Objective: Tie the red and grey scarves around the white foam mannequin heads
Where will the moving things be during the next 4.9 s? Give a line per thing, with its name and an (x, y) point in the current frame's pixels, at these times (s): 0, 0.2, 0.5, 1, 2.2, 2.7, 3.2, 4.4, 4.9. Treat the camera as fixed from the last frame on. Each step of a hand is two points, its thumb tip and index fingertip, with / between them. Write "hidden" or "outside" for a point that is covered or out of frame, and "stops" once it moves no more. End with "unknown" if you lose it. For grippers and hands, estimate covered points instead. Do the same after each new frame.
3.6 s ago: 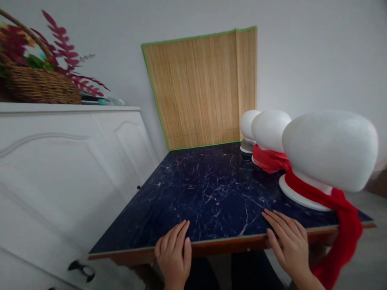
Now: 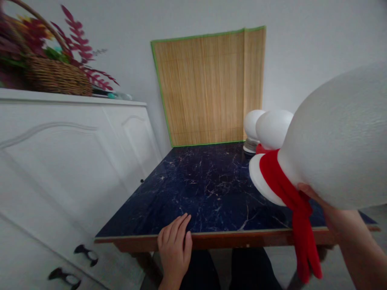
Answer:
white foam mannequin head: hidden (271, 127) (223, 146) (227, 148) (227, 148) (227, 148) (227, 148) (227, 148) (210, 139)
bright red scarf: hidden (256, 195) (243, 199) (243, 202) (231, 201) (213, 197) (212, 200) (268, 192) (260, 180)
left hand: (187, 233)/(190, 218) (187, 234)/(191, 218) (187, 235)/(191, 219) (222, 201)/(229, 190) (219, 195)/(222, 193) (196, 194)/(199, 197) (203, 191)/(208, 192) (190, 179)/(199, 171) (223, 171)/(208, 156)

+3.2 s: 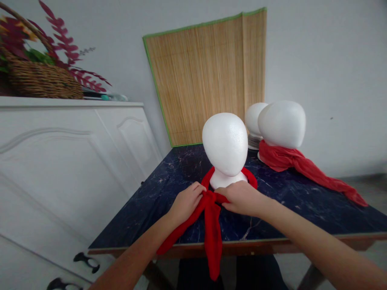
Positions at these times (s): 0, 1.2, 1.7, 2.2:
white foam mannequin head: (226, 147) (226, 147) (208, 138) (149, 142)
bright red scarf: (210, 206) (274, 196) (265, 185) (265, 185)
left hand: (202, 195)/(208, 195) (188, 182)/(197, 172) (222, 173)/(207, 157) (162, 160)/(154, 156)
right hand: (226, 201)/(221, 195) (289, 192)/(281, 181) (225, 175)/(223, 155) (197, 203)/(185, 184)

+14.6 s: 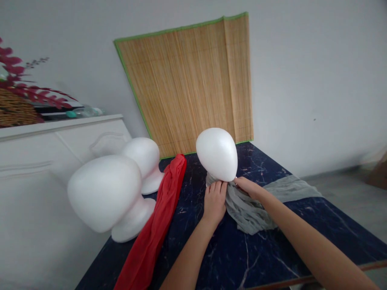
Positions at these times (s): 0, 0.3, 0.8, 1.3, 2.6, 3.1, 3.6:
grey sheer scarf: (245, 205) (244, 206) (241, 200) (234, 202) (230, 192) (228, 190) (230, 194)
left hand: (222, 196)/(227, 182) (222, 194)/(226, 189) (211, 197)/(217, 199) (212, 192)/(221, 190) (206, 191)/(214, 191) (204, 191)/(211, 190) (215, 194)/(217, 197)
right hand: (227, 179)/(231, 188) (229, 178)/(236, 187) (236, 172)/(241, 178) (234, 191)/(229, 186) (241, 179)/(240, 178) (242, 181)/(242, 180) (235, 184)/(233, 184)

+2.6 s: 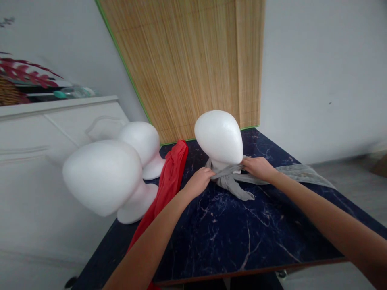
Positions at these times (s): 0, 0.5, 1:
left hand: (208, 178)/(216, 179) (205, 178)/(212, 178) (217, 181)/(218, 184)
right hand: (244, 167)/(243, 166) (245, 169)/(245, 168) (238, 172)/(235, 172)

